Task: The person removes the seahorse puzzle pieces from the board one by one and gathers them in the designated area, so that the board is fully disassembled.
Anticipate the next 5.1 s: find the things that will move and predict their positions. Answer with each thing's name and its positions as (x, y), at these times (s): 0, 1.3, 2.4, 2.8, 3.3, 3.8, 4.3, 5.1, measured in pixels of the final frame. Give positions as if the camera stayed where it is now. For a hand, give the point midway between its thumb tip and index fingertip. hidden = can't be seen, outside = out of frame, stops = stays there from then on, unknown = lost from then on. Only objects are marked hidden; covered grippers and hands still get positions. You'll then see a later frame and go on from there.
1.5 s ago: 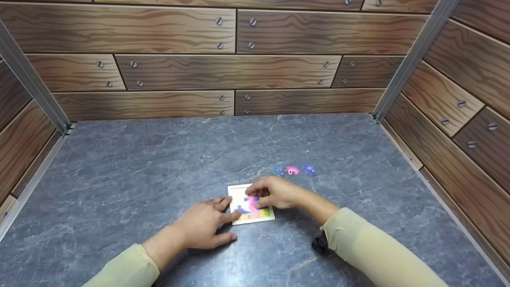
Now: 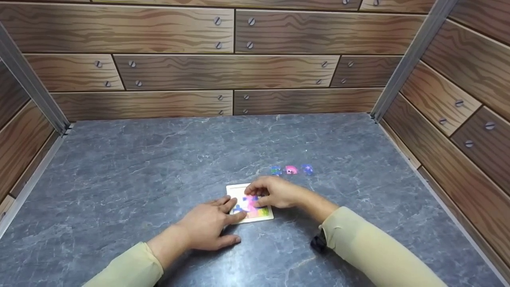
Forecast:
pink puzzle piece: (250, 203) (250, 202) (251, 201) (250, 200) (250, 200) (250, 200) (251, 199) (261, 186)
right hand: (257, 202) (259, 200) (258, 199) (256, 201) (257, 203) (257, 203) (257, 202) (268, 187)

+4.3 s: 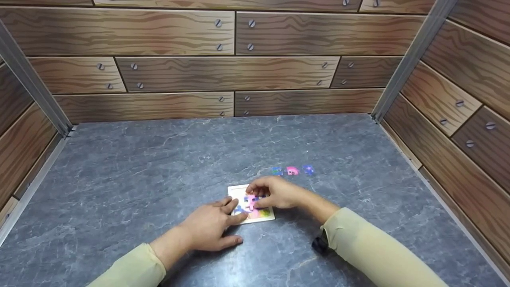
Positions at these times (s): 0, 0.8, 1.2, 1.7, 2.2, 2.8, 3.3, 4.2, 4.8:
pink puzzle piece: (252, 200) (262, 187) (275, 183) (285, 180) (293, 182) stops
right hand: (258, 202) (269, 187) (282, 183) (293, 182) (301, 183) stops

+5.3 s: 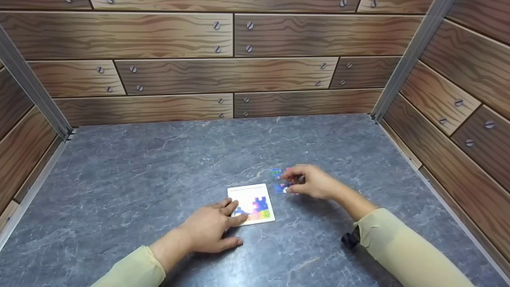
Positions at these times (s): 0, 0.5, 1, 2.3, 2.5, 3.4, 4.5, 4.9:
left hand: (253, 229) (253, 229) (253, 229) (254, 229) (255, 229) (263, 226) stops
right hand: (291, 188) (275, 195) (266, 201) (266, 207) stops

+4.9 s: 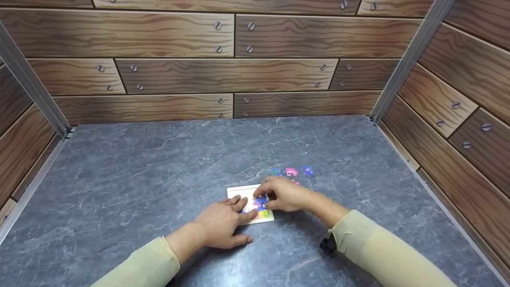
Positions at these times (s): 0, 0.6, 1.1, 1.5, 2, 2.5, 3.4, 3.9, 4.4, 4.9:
blue puzzle piece with pink tab: (261, 203) (261, 202) (265, 196) (275, 188) (289, 184) (305, 182) (313, 185) stops
right hand: (267, 205) (269, 203) (272, 197) (282, 190) (297, 185) (313, 184) (319, 188) (320, 187) (321, 187) (305, 187)

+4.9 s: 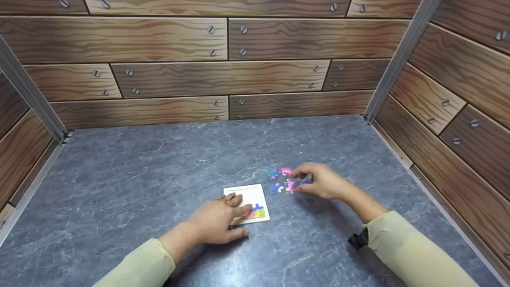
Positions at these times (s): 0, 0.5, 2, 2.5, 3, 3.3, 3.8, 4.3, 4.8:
left hand: (257, 219) (243, 211) stops
right hand: (300, 186) (271, 196) (246, 212) stops

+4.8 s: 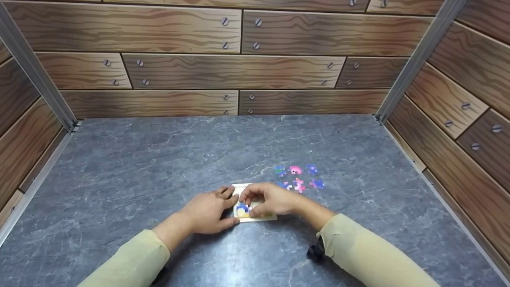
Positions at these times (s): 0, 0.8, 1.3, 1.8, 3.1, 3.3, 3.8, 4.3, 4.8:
blue and yellow corner puzzle piece: (243, 210) (243, 211) (243, 210) (246, 201) (285, 199) (286, 201) stops
right hand: (253, 211) (252, 212) (252, 211) (256, 202) (293, 201) (294, 203) (294, 205) (295, 206) (292, 202)

